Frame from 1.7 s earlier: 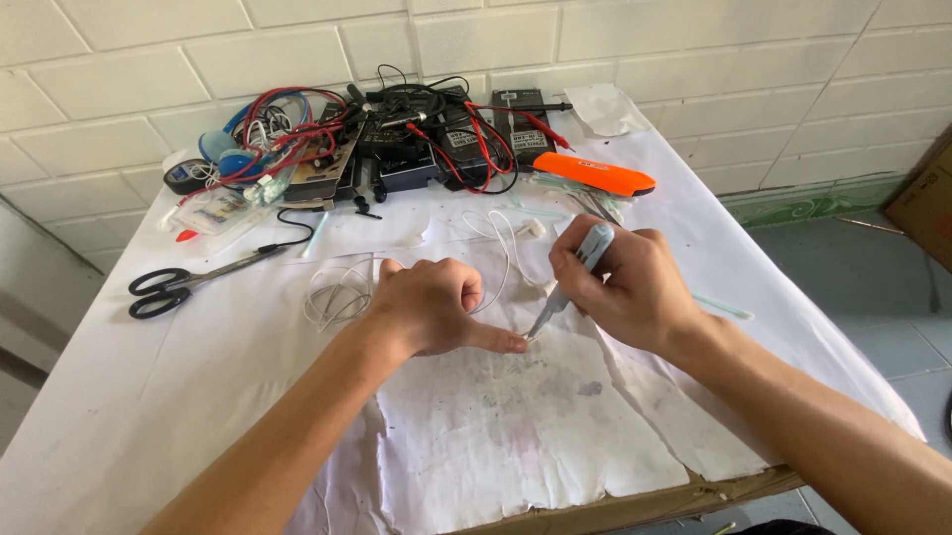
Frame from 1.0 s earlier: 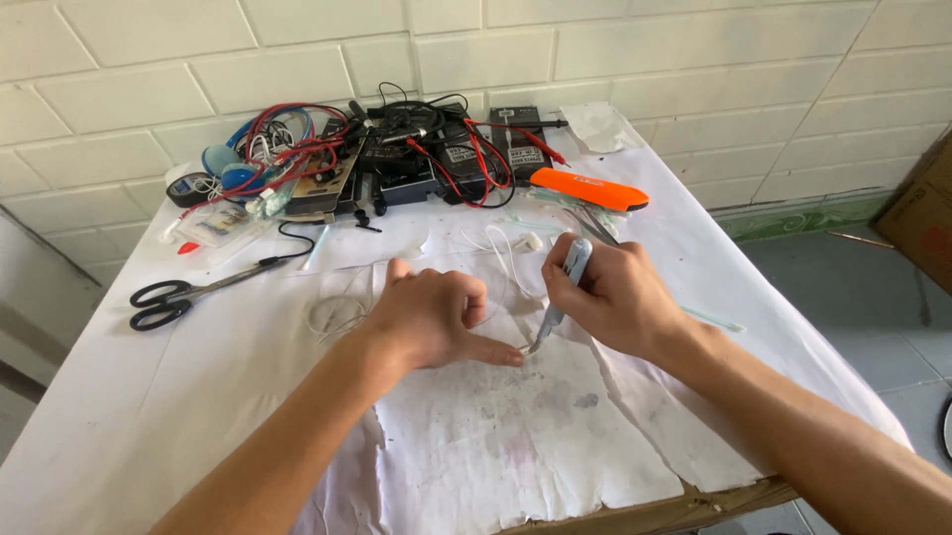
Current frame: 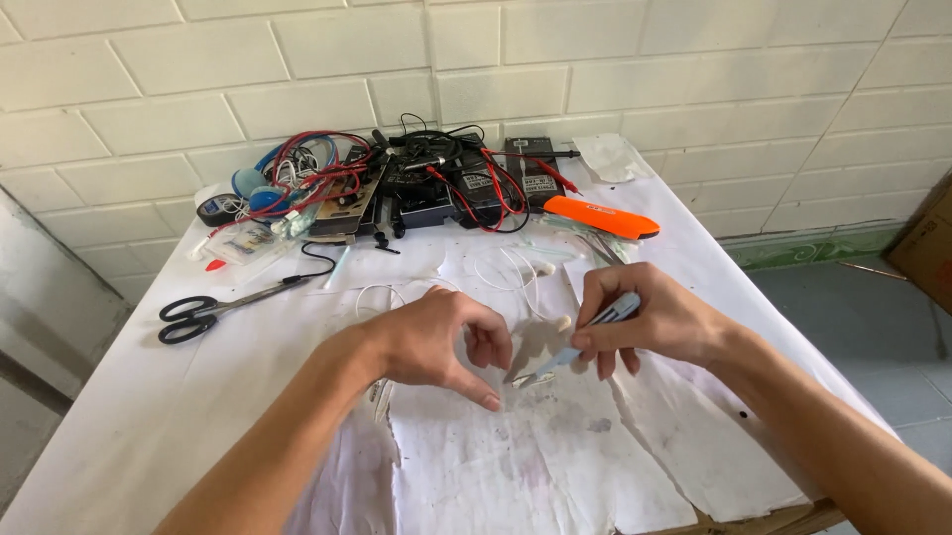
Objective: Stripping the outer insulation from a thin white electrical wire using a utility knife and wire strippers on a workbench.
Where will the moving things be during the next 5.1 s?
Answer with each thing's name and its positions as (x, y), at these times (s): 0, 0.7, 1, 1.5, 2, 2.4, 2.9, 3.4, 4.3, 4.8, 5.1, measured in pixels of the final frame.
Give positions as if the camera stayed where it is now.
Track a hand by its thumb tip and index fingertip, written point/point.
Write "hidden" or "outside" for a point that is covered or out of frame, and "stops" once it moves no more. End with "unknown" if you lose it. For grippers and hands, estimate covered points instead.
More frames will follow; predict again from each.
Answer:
light blue utility knife: (583, 337) (576, 365) (588, 353) (569, 268) (551, 274) (550, 285) (555, 277) (555, 287) stops
small white plastic casing piece: (531, 380) (531, 380) (537, 376) (538, 271) (524, 277) stops
left hand: (499, 413)/(499, 372) (501, 392)/(506, 358) (532, 386)/(525, 362) (529, 282)/(513, 259) (518, 280)/(476, 249) (521, 277)/(460, 253) (522, 276)/(457, 255) (521, 276)/(456, 256) (524, 278)/(458, 258) stops
right hand: (575, 347)/(578, 338) (581, 345)/(574, 356) (589, 330)/(605, 368) (593, 279)/(572, 293) (567, 291)/(556, 284) (559, 297)/(557, 291) stops

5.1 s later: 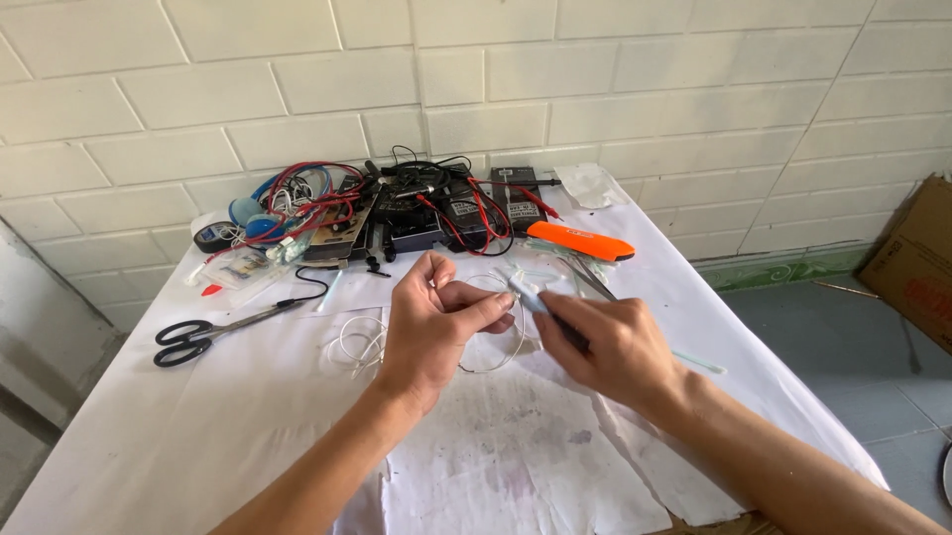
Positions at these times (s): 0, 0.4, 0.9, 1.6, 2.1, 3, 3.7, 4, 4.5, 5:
light blue utility knife: (537, 303) (533, 315) (538, 313) (536, 330) (545, 307) (541, 306) (531, 333) (536, 298) (540, 303) (541, 307)
left hand: (509, 297)/(449, 283) (511, 312)/(512, 260) (519, 341)/(527, 292) (519, 331)/(515, 284) (522, 331)/(521, 286) (515, 325)/(517, 278) (520, 325)/(521, 280) (516, 323)/(518, 281) (529, 329)/(530, 286) (531, 328)/(534, 294)
right hand: (542, 316)/(539, 306) (544, 322)/(535, 319) (548, 323)/(534, 313) (547, 337)/(530, 328) (555, 316)/(542, 308) (549, 322)/(541, 310) (539, 344)/(530, 328) (550, 317)/(538, 308) (550, 323)/(544, 322) (542, 333)/(541, 320)

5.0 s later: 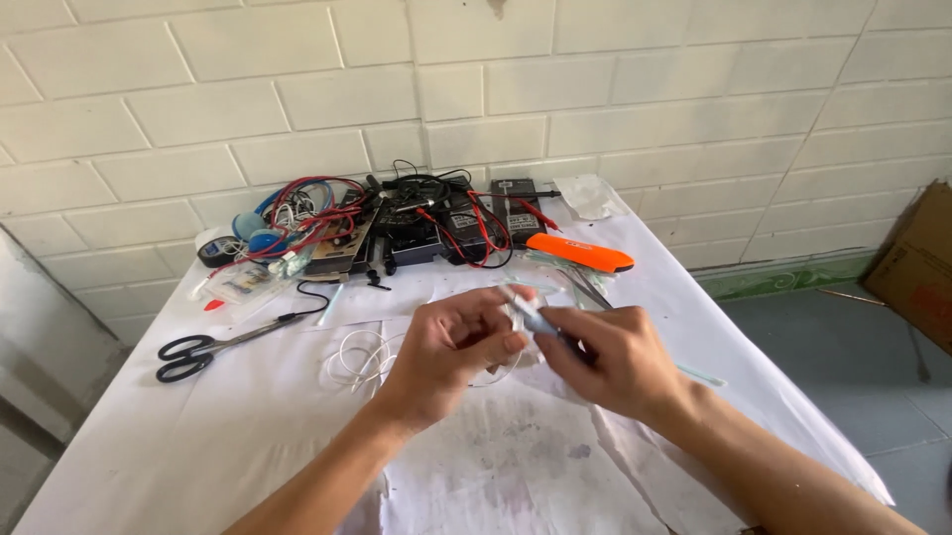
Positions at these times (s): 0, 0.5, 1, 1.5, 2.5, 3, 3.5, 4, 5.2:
light blue utility knife: (538, 321) (535, 317) (547, 309) (541, 311) (561, 283) (539, 305) (526, 318) (526, 332) (523, 330)
small white plastic casing piece: (515, 318) (522, 325) (493, 288) (513, 282) (494, 292) (508, 292) (513, 295) (513, 301) (505, 298)
left hand: (528, 341)/(532, 307) (533, 337)/(528, 311) (486, 289)/(486, 285) (499, 300)/(514, 269) (484, 289)/(495, 280) (500, 293)/(504, 257) (511, 310)/(494, 255) (515, 319)/(491, 254) (504, 298)/(461, 234)
right hand: (540, 347)/(538, 334) (540, 329)/(541, 321) (549, 326)/(548, 318) (542, 321)/(546, 326) (564, 305)/(565, 295) (544, 321)/(543, 318) (537, 333)/(538, 351) (538, 350)/(519, 357) (534, 341)/(546, 349)

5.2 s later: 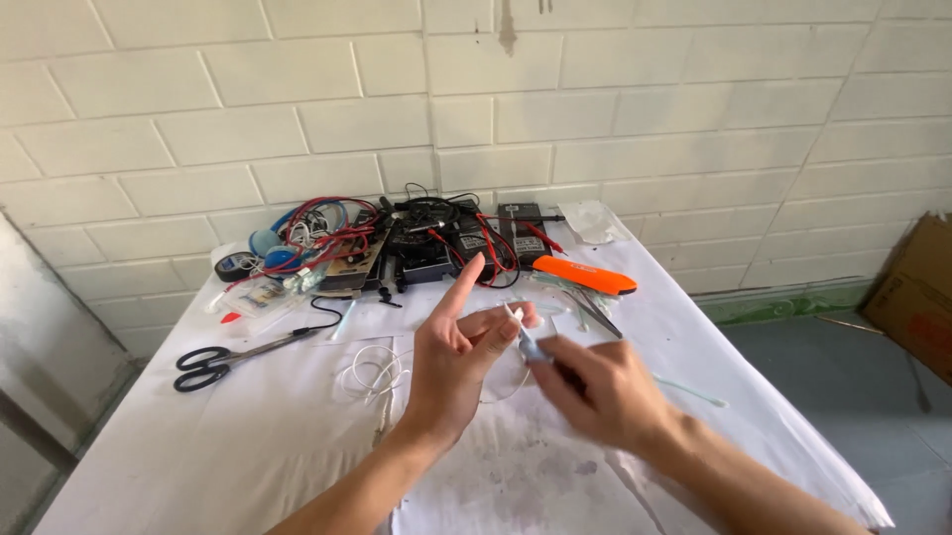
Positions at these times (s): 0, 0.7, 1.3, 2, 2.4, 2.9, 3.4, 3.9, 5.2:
light blue utility knife: (531, 348) (600, 353) (597, 319) (613, 298) (629, 293) (612, 298) (607, 300) (608, 296) (510, 310)
small white plastic casing piece: (515, 317) (542, 330) (432, 312) (433, 325) (433, 325) (433, 325) (433, 325) (433, 325) hidden
white wired earphones: (483, 398) (483, 398) (483, 398) (483, 398) (450, 402) (451, 421) (404, 398) (408, 390) (426, 369)
left hand: (515, 315)/(472, 255) (525, 332)/(512, 268) (435, 317)/(432, 308) (375, 440)/(368, 432) (368, 451)/(359, 452) (349, 446)/(341, 456) (343, 395)/(336, 405) (377, 310)/(377, 342) (434, 298)/(445, 274)
right hand: (542, 358)/(552, 366) (554, 344)/(564, 300) (584, 339)/(608, 331) (598, 306)/(629, 316) (611, 300)/(632, 306) (598, 307)/(615, 310) (597, 311)/(614, 313) (590, 306)/(608, 301) (497, 315)/(488, 299)

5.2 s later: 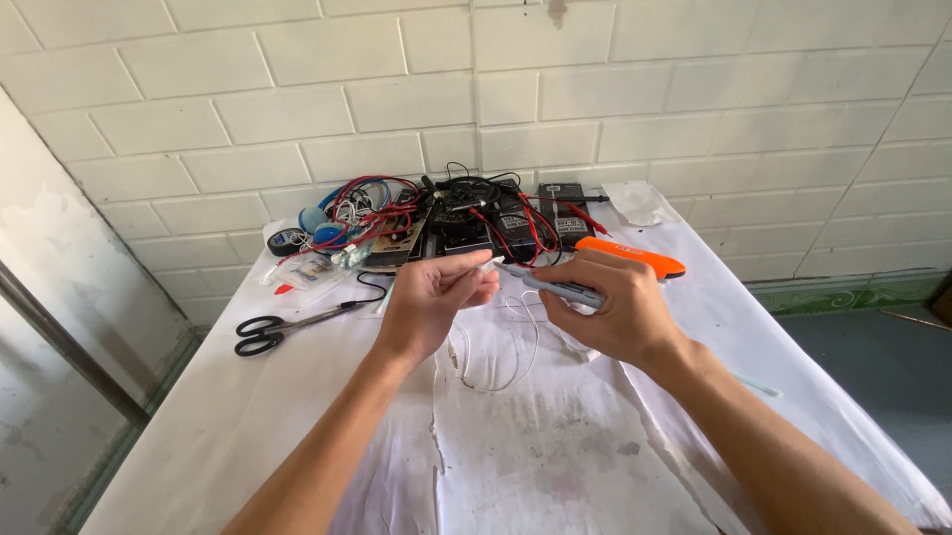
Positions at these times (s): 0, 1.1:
left hand: (480, 274)/(492, 251) (482, 272)/(483, 229)

